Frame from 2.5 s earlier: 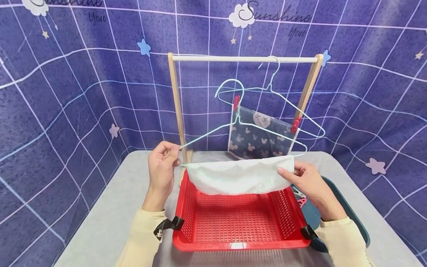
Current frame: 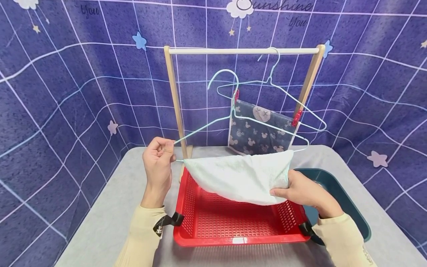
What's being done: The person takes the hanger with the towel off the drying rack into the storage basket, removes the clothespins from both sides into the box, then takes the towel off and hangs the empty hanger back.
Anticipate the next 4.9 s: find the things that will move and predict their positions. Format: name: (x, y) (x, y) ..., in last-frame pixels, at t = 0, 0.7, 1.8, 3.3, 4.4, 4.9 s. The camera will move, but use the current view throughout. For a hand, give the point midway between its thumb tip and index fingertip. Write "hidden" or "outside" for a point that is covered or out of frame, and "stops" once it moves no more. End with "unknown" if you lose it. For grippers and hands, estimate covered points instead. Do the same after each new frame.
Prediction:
pale mint towel: (244, 177) (244, 176) (244, 176) (245, 181) (257, 204) (254, 210)
right hand: (266, 187) (265, 184) (264, 174) (263, 195) (268, 196) (265, 187)

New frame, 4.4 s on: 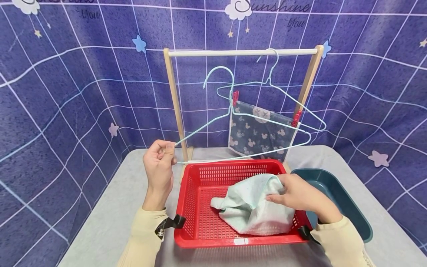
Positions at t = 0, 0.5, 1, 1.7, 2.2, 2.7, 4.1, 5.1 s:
light teal wire hanger: (231, 112) (232, 113) (236, 116) (240, 120) (244, 123) (244, 124) (253, 125) (257, 123)
left hand: (169, 145) (170, 145) (173, 146) (175, 148) (177, 148) (176, 148) (184, 147) (168, 120)
right hand: (268, 197) (265, 188) (269, 179) (294, 151) (288, 136) (281, 142) (294, 148) (299, 149)

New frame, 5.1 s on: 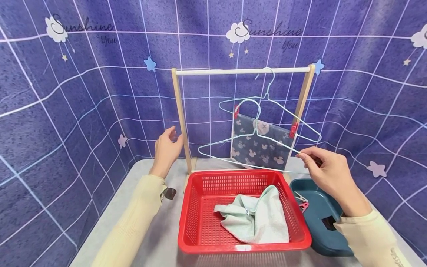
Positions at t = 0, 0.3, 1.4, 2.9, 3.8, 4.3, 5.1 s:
light teal wire hanger: (256, 133) (253, 135) (247, 141) (221, 88) (211, 100) (210, 100) (208, 99)
left hand: (174, 130) (177, 132) (182, 141) stops
right hand: (295, 157) (291, 159) (285, 163) (257, 110) (240, 120) stops

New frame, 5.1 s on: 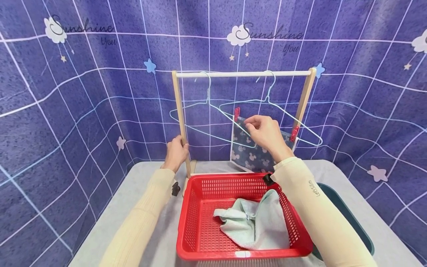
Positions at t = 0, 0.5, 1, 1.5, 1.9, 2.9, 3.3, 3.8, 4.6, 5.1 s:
light teal wire hanger: (268, 100) (268, 100) (268, 100) (267, 100) (268, 100) (270, 92) (273, 85) (272, 92) (274, 123) (274, 143)
blue Mickey-pattern towel: (258, 151) (258, 151) (258, 151) (261, 147) (262, 147) (268, 144) (269, 141) (272, 148) (274, 163) (273, 174)
red clothespin: (237, 114) (237, 114) (237, 114) (237, 114) (237, 114) (240, 109) (240, 103) (241, 111) (242, 137) (243, 155)
red clothespin: (294, 134) (294, 134) (294, 134) (294, 133) (295, 132) (301, 126) (304, 121) (307, 128) (307, 160) (307, 180)
right hand: (241, 124) (263, 116) (297, 110) (298, 120) (298, 123) (306, 115) (311, 108) (312, 112) (311, 147) (310, 167)

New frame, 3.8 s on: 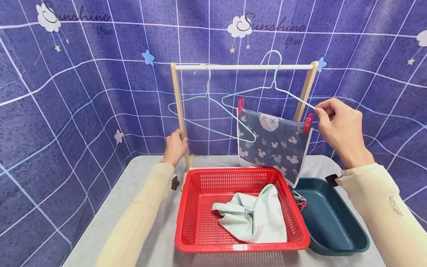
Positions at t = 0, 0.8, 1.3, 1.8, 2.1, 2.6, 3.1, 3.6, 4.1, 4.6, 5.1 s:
light teal wire hanger: (274, 87) (275, 118) (274, 139) (267, 152) (254, 154) (253, 133) (252, 125) (248, 125) (246, 142) (243, 153) (239, 159)
blue Mickey-pattern towel: (273, 145) (274, 159) (272, 170) (271, 173) (266, 171) (255, 161) (252, 158) (246, 176) (242, 190) (243, 199) (242, 205)
red clothespin: (241, 106) (242, 132) (242, 150) (237, 159) (226, 162) (215, 146) (210, 139) (201, 145) (203, 160) (205, 172) (201, 181)
red clothespin: (308, 124) (307, 156) (307, 176) (306, 185) (302, 182) (300, 166) (299, 161) (295, 162) (287, 175) (283, 181) (280, 185)
left hand: (181, 138) (181, 138) (181, 138) (181, 138) (181, 138) (181, 138) (181, 138) (181, 138) (181, 138) (175, 135) (188, 155)
right hand: (314, 108) (311, 144) (310, 163) (308, 177) (304, 173) (304, 156) (305, 150) (300, 150) (291, 164) (286, 172) (280, 174)

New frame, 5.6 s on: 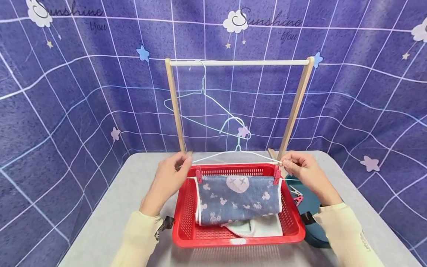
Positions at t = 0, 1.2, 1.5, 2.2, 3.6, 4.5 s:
light teal wire hanger: (238, 150) (237, 147) (235, 144) (231, 139) (233, 141) (234, 142)
blue Mickey-pattern towel: (238, 199) (237, 197) (236, 194) stops
red clothespin: (277, 175) (276, 174) (275, 172) (272, 164) (272, 165) (274, 167)
left hand: (186, 162) (182, 164) (181, 162) (178, 160) stops
right hand: (278, 164) (275, 161) (279, 155) (271, 159) (266, 163) (269, 165)

